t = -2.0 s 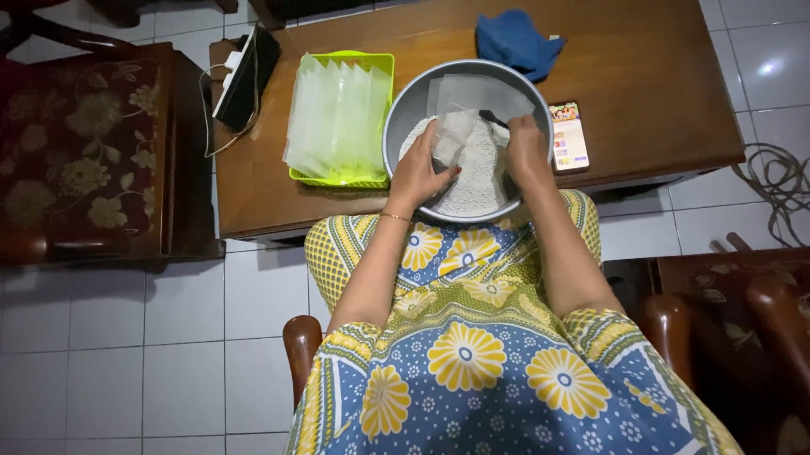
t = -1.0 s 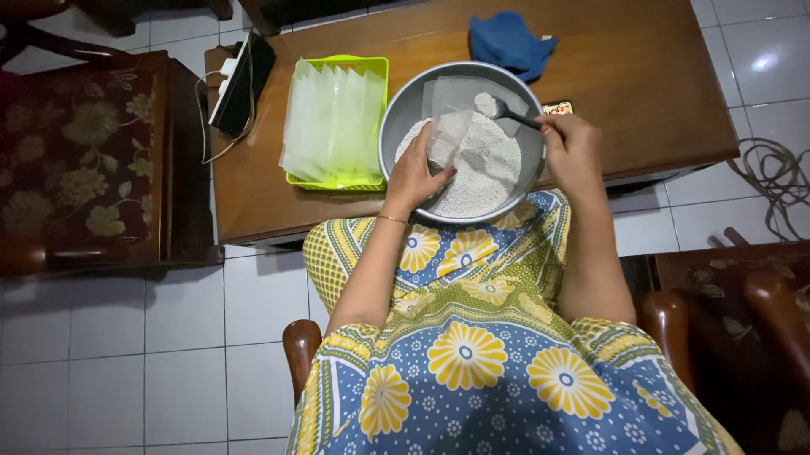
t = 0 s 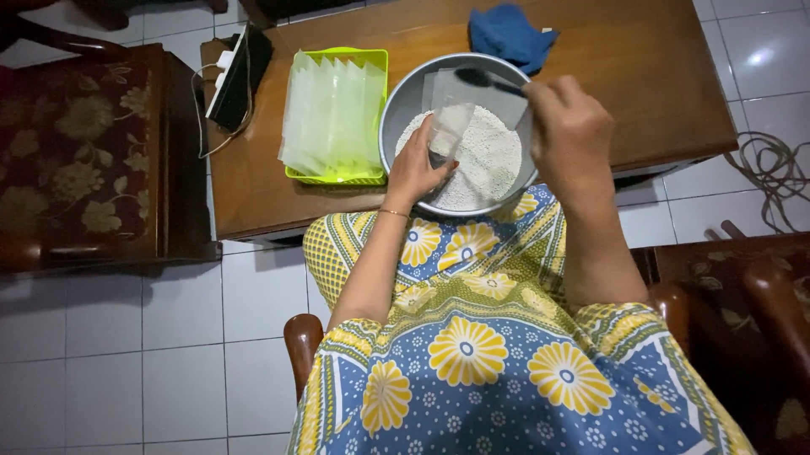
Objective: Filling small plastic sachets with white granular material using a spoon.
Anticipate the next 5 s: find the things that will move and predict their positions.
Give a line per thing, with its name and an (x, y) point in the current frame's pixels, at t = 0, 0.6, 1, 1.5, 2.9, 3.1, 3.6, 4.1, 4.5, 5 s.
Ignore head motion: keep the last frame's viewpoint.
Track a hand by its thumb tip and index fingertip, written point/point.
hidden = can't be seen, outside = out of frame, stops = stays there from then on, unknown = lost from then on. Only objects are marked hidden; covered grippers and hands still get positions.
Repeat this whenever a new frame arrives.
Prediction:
black plastic spoon: (500, 86) (510, 132) (500, 133) (494, 143) (512, 100) (492, 105) (514, 91) (505, 146) (497, 154) (498, 157)
left hand: (459, 162)/(432, 114) (421, 147)/(416, 118) (425, 144)/(422, 130) (427, 158)/(425, 120) (455, 165)/(433, 120) stops
right hand: (543, 102)/(527, 86) (522, 148)/(518, 138) (513, 151)/(509, 143) (511, 162)/(505, 148) (547, 110)/(535, 108) (522, 113)/(509, 104) (549, 123)/(535, 98) (522, 166)/(519, 154) (508, 170)/(506, 158) (523, 159)/(516, 156)

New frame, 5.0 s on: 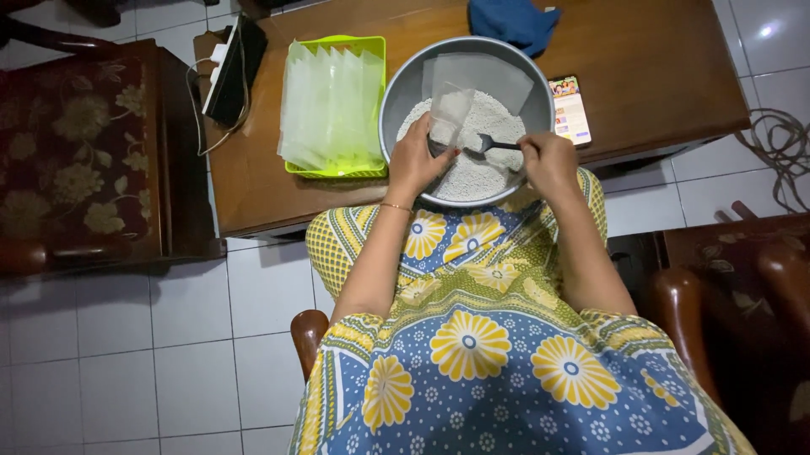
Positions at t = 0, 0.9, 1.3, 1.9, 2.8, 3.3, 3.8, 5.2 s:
black plastic spoon: (501, 145) (493, 88) (475, 95) (450, 103) (525, 103) (519, 122) (516, 144) (477, 88)
right hand: (527, 147)/(519, 144) (524, 79)/(514, 79) (473, 108)/(474, 115) (470, 99)/(469, 104) (549, 116)/(542, 109) (534, 133)/(533, 129) (529, 150)/(526, 151) (510, 91)/(504, 88)

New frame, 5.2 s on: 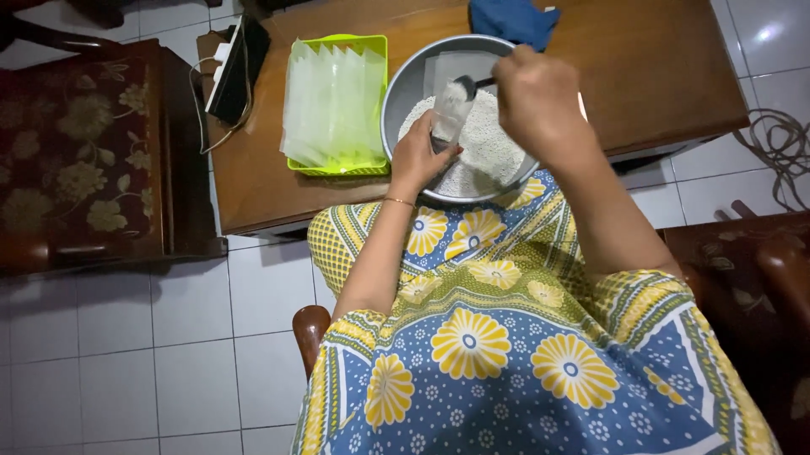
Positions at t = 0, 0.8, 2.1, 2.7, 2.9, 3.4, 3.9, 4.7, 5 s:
black plastic spoon: (481, 83) (524, 124) (535, 106) (489, 81) (472, 90) (451, 94) (460, 110) (501, 139) (500, 134)
right hand: (514, 86)/(507, 84) (542, 132)/(539, 130) (569, 108)/(559, 103) (516, 67)/(511, 79) (513, 82)/(497, 89) (485, 79)/(475, 100) (487, 104)/(477, 110) (513, 146)/(511, 142) (513, 150)/(510, 136)

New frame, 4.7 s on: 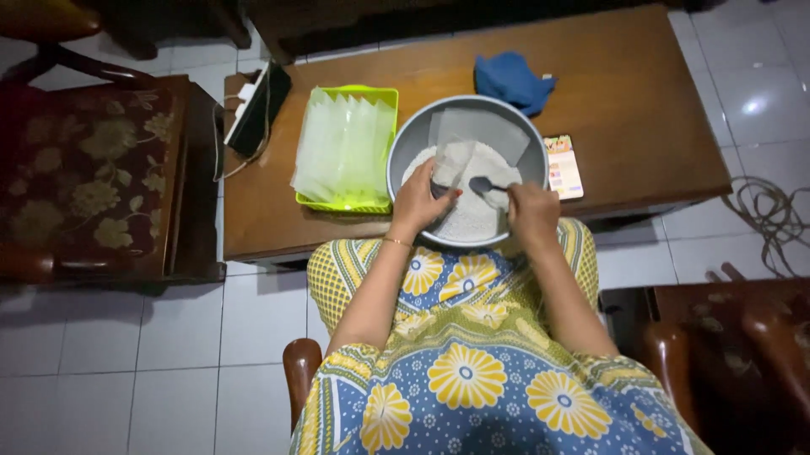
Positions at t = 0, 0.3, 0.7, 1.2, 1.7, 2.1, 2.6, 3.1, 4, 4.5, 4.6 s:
black plastic spoon: (499, 188) (498, 184) (499, 185) (496, 189) (492, 198) (503, 189) (519, 176) (529, 150) (529, 134) (503, 173) (500, 175)
right hand: (510, 196)/(509, 192) (510, 199)/(507, 186) (511, 199)/(508, 190) (510, 202)/(504, 190) (503, 202)/(499, 198) (522, 194)/(515, 190) (538, 184)/(538, 177) (552, 157)/(551, 153) (546, 147)/(540, 139) (515, 184)/(513, 178) (512, 186)/(510, 180)

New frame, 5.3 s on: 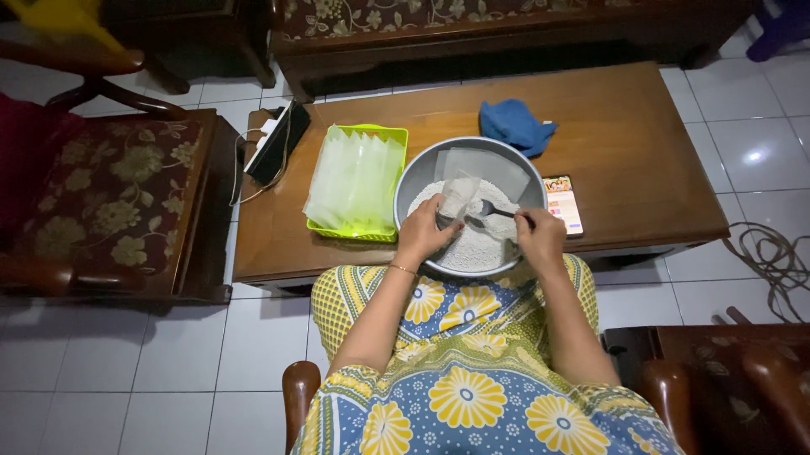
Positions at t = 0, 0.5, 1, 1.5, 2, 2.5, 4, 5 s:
black plastic spoon: (505, 212) (525, 189) (518, 178) (511, 170) (512, 200) (507, 204) (499, 204) (471, 182)
right hand: (518, 217)/(518, 214) (545, 197)/(546, 192) (539, 183)/(536, 180) (530, 182)/(524, 179) (526, 214)/(523, 213) (517, 215)/(517, 213) (508, 209)/(507, 203) (488, 182)/(484, 186)

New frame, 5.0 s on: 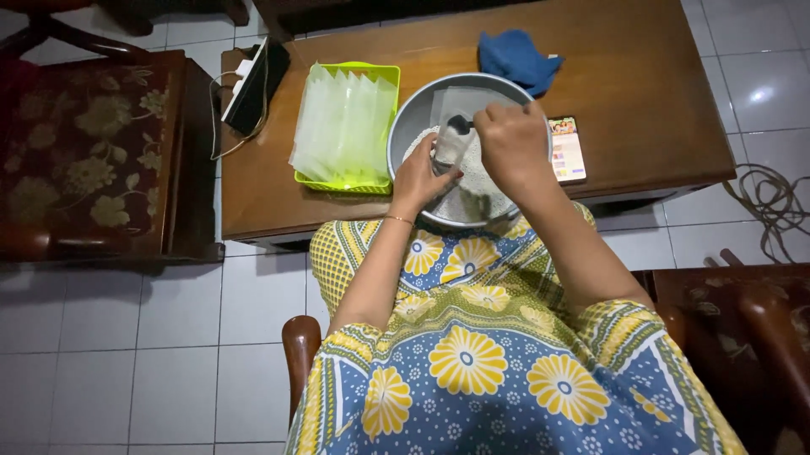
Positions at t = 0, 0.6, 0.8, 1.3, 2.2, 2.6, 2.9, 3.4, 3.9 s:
black plastic spoon: (470, 124) (483, 118) (522, 115) (491, 152) (529, 120) (504, 107) (482, 120) (466, 135) (464, 129)
right hand: (488, 124)/(484, 129) (503, 121)/(496, 126) (540, 127)/(535, 120) (500, 157)/(499, 156) (553, 123)/(548, 119) (531, 101)/(524, 104) (511, 112)/(502, 126) (491, 122)/(484, 129) (489, 123)/(487, 124)

